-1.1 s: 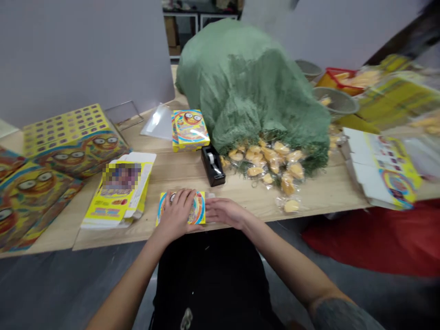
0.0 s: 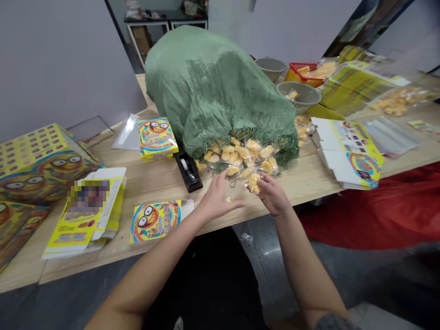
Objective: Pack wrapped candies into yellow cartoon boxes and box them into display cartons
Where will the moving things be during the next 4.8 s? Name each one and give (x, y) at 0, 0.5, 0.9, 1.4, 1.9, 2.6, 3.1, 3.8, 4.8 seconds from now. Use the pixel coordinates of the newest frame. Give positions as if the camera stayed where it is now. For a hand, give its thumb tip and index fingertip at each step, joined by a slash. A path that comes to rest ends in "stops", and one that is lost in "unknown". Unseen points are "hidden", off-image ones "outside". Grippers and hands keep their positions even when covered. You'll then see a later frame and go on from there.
yellow cartoon candy box: (158, 220) (158, 220) (158, 220) (159, 221) (157, 220) (157, 220) (170, 223) (174, 238) (168, 240)
wrapped yellow candy: (254, 184) (257, 212) (217, 204) (200, 210) (185, 210) hidden hidden hidden hidden
wrapped yellow candy: (232, 171) (199, 196) (203, 213) (200, 223) (185, 222) hidden hidden hidden hidden
left hand: (241, 203)/(231, 175) (201, 203)/(202, 203) (213, 221)/(209, 212) (174, 231)/(167, 201) (175, 231)/(167, 201) (174, 230)/(167, 203) (163, 212)/(152, 194) (175, 218)/(164, 203) (159, 216)/(163, 208)
right hand: (258, 180)/(255, 176) (253, 195)/(249, 199) (216, 194)/(215, 190) (199, 227)/(196, 209) (185, 224)/(180, 208) (172, 216)/(171, 215) (202, 193)/(196, 183) (182, 215)/(177, 208) (188, 219)/(182, 212)

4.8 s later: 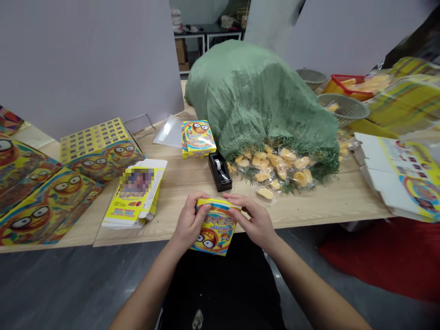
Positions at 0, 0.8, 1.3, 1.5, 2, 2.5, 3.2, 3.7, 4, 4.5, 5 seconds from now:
yellow cartoon candy box: (214, 227) (199, 198) (200, 199) (199, 199) (199, 198) (202, 199) (192, 205) (198, 131) stops
yellow cartoon candy box: (134, 192) (134, 192) (134, 192) (134, 192) (134, 192) (134, 192) (134, 192) (134, 189) (154, 185) (209, 214) (206, 229)
left hand: (206, 204)/(207, 198) (191, 204)/(191, 199) (193, 208)/(198, 199) (192, 206)/(197, 198) (193, 203)/(196, 196) (191, 205)/(192, 202) (187, 212)/(179, 190) (143, 201)/(145, 182) (159, 214)/(162, 194) (196, 216)/(201, 206) (205, 235)/(210, 202)
right hand: (232, 212)/(227, 204) (236, 178)/(235, 175) (226, 176)/(229, 180) (227, 179)/(228, 183) (227, 186)/(228, 193) (205, 200)/(213, 179) (197, 207)/(187, 186) (212, 127)/(218, 132) (208, 165)/(213, 155) (222, 195)/(232, 184) (220, 210)/(231, 188)

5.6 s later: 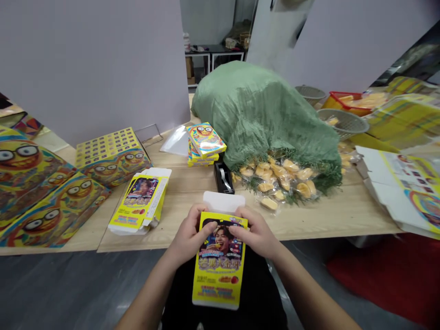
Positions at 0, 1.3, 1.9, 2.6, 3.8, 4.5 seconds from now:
yellow cartoon candy box: (220, 257) (212, 252) (205, 204) (194, 204) (198, 210) (198, 219)
left hand: (212, 222)/(209, 214) (210, 219)/(215, 206) (196, 215)/(197, 207) (189, 208)/(187, 201) (173, 211)/(171, 197) (274, 218)/(277, 203)
right hand: (232, 227)/(236, 226) (230, 219)/(219, 205) (247, 192)/(245, 192) (230, 195)/(230, 201) (217, 215)/(218, 204) (274, 186)/(267, 181)

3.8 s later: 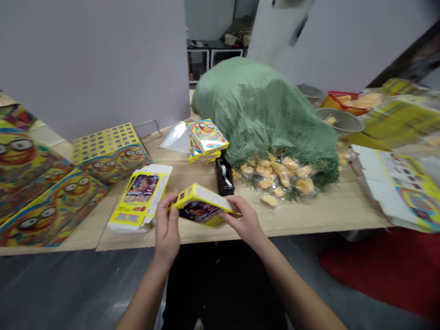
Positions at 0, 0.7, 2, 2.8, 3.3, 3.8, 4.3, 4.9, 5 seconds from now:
yellow cartoon candy box: (201, 206) (200, 216) stops
wrapped yellow candy: hidden hidden hidden (314, 196) (290, 205) (271, 204) (254, 204) hidden hidden
wrapped yellow candy: hidden hidden hidden (283, 200) (264, 214) (243, 205) (249, 217) (223, 220) (223, 220)
left hand: (178, 207)/(175, 193) (275, 214)/(278, 199) (221, 225)/(215, 201) (277, 204)/(276, 203) (275, 200)/(288, 188) (245, 196)/(237, 194) (249, 226)/(242, 202) (222, 231)/(216, 199) (219, 235)/(216, 199)
right hand: (221, 211)/(222, 200) (275, 183)/(268, 178) (227, 206)/(221, 208) (319, 197)/(317, 201) (297, 197)/(296, 200) (276, 206)/(274, 209) (252, 207)/(258, 193) (221, 221)/(217, 207) (221, 221)/(220, 205)

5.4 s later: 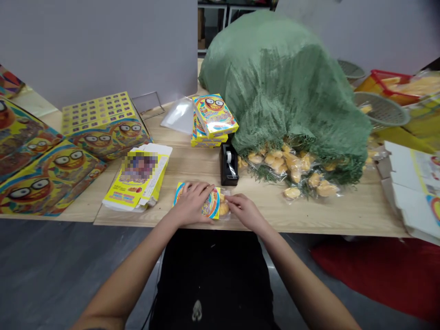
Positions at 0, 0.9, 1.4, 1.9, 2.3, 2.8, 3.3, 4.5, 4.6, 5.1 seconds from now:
yellow cartoon candy box: (197, 201) (197, 200) (208, 209) (231, 219) (231, 222) (229, 227) (232, 229) (210, 195) (207, 195) (201, 197)
left hand: (215, 225)/(216, 187) (215, 222)/(215, 186) (217, 211)/(219, 183) (223, 205)/(221, 191) (229, 208)/(219, 185) (223, 206)/(224, 184) (221, 204)/(227, 195) (197, 199)/(196, 193) (194, 200)/(194, 194) (191, 206)/(195, 201)
right hand: (228, 203)/(222, 199) (221, 206)/(215, 200) (218, 204)/(211, 198) (250, 198)/(241, 185) (250, 205)/(238, 196) (244, 204)/(231, 193) (253, 215)/(247, 206) (229, 176)/(249, 159) (234, 180)/(252, 160) (212, 203)/(202, 198)

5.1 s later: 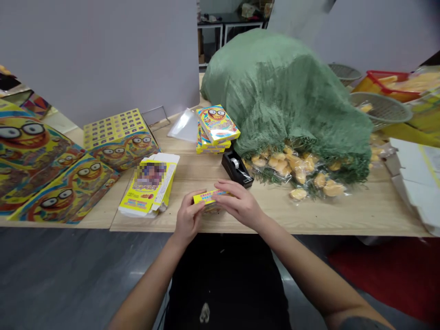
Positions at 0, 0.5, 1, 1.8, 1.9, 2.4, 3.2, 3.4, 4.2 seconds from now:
yellow cartoon candy box: (210, 201) (220, 188) (219, 186) (220, 185) (220, 188) (223, 117) (219, 115) stops
yellow cartoon candy box: (148, 184) (148, 184) (148, 184) (148, 184) (148, 184) (143, 188) (220, 206) (232, 205) (244, 235)
left hand: (201, 209)/(204, 205) (214, 198)/(221, 190) (214, 194)/(219, 186) (211, 194)/(216, 183) (212, 195)/(212, 182) (165, 190)/(163, 178) (216, 206)/(214, 196) (230, 219)/(232, 207) (232, 205)/(218, 182)
right hand: (220, 206)/(211, 201) (247, 170)/(247, 174) (254, 186)/(251, 191) (227, 190)/(235, 173) (229, 192)/(234, 174) (241, 122)/(248, 120) (252, 193)/(260, 179) (237, 206)/(248, 200) (252, 202)/(256, 190)

